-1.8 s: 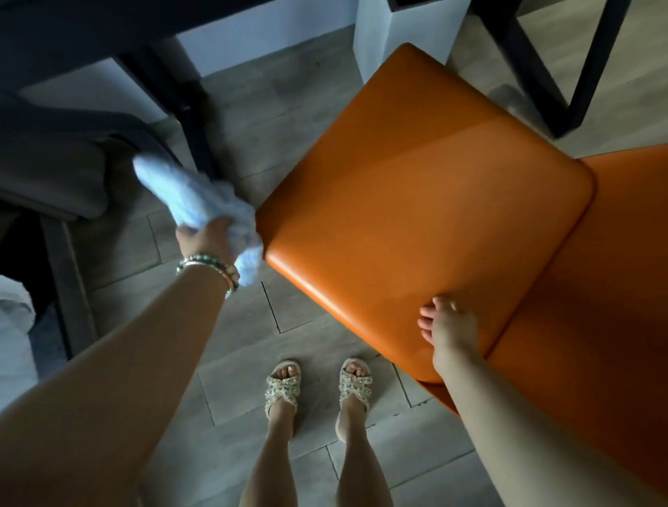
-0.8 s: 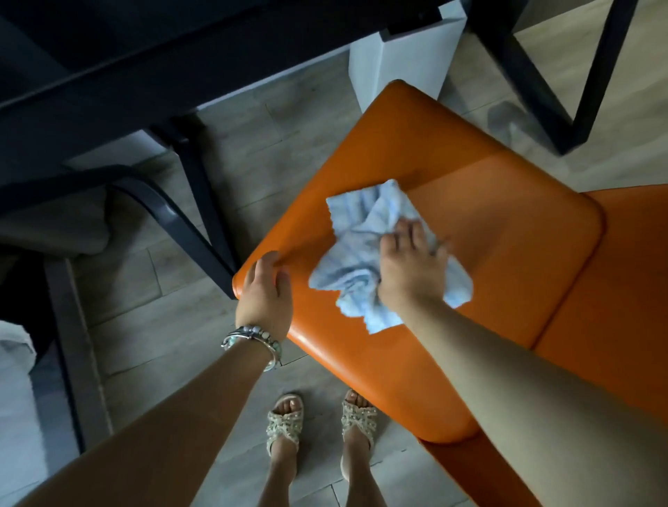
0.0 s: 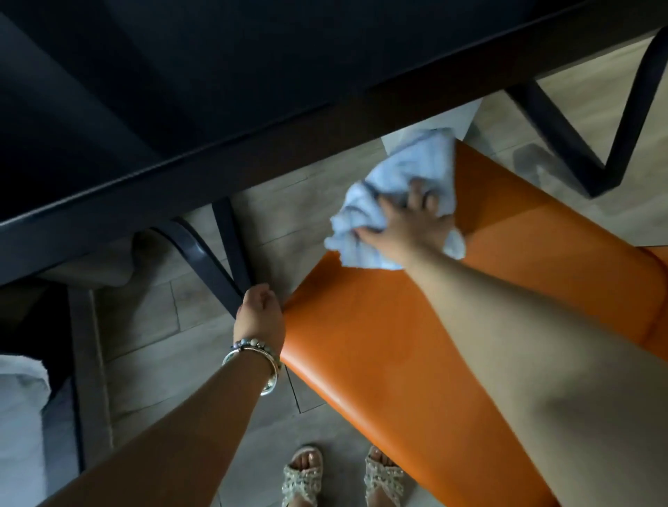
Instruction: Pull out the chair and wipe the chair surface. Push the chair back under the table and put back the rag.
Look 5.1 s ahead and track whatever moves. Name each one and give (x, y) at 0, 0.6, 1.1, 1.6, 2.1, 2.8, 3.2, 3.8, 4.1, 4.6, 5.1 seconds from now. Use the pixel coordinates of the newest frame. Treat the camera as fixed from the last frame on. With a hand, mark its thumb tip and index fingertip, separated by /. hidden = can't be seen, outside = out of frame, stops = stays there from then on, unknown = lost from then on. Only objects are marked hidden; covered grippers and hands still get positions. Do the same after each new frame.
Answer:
light blue striped rag: (399, 197) (446, 266) (633, 278) (544, 458) (309, 476) hidden hidden hidden hidden hidden outside
orange chair: (511, 335) (511, 335) (511, 335) (511, 335) (511, 335) (511, 335) (511, 335) (511, 335) (547, 359) (591, 372) (587, 357)
left hand: (265, 292)/(266, 281) (367, 284)/(356, 254) (418, 310)/(392, 269) (383, 397)/(373, 340) (274, 418)/(266, 383) unknown
right hand: (340, 253)/(352, 224) (425, 313)/(434, 292) (599, 298)/(634, 281) (501, 467)/(536, 463) (324, 450)/(325, 447) unknown

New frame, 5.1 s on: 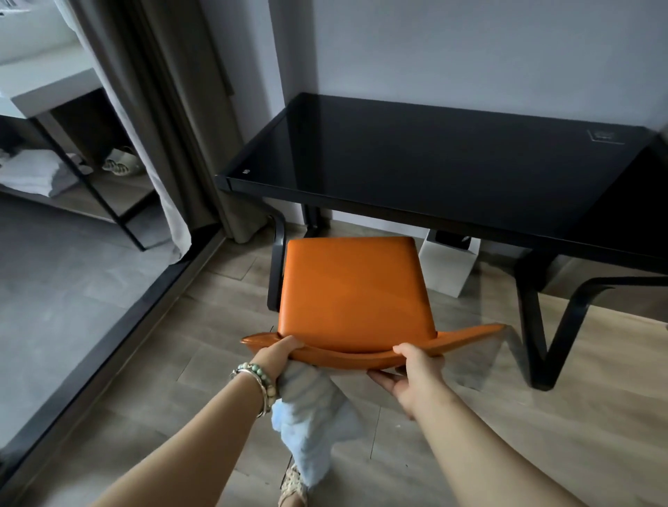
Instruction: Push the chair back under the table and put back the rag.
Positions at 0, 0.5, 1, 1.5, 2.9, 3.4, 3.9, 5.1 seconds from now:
light blue striped rag: (313, 418) (267, 300) (268, 278) (320, 314) outside outside outside outside
orange chair: (358, 319) (334, 261) (325, 243) (333, 236) hidden hidden hidden hidden
left hand: (307, 343)/(303, 352) (273, 251)/(271, 265) (272, 222)/(271, 248) (338, 281)/(334, 258) outside outside outside outside
right hand: (389, 350)/(409, 339) (330, 265)/(346, 268) (327, 242)/(342, 251) (348, 286)/(358, 256) outside outside outside outside

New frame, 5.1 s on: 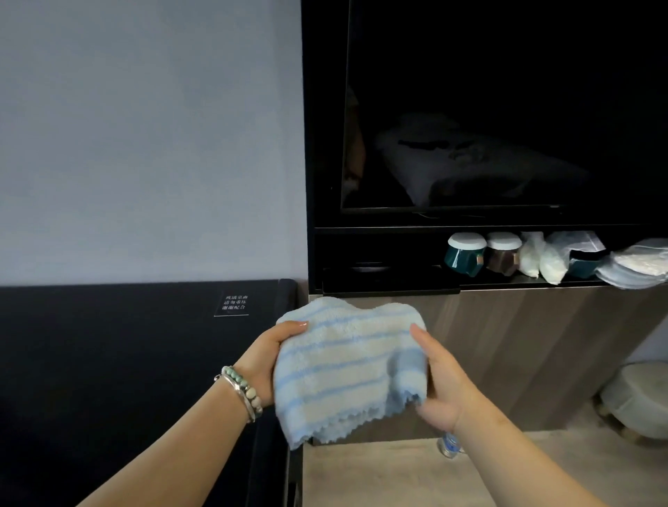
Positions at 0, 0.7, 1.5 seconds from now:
light blue striped rag: (350, 364) (346, 300) (364, 260)
left hand: (317, 335)/(331, 340) (318, 298)/(305, 305) (338, 269)/(331, 255)
right hand: (402, 329)/(374, 334) (349, 291)/(339, 292) (370, 263)/(375, 265)

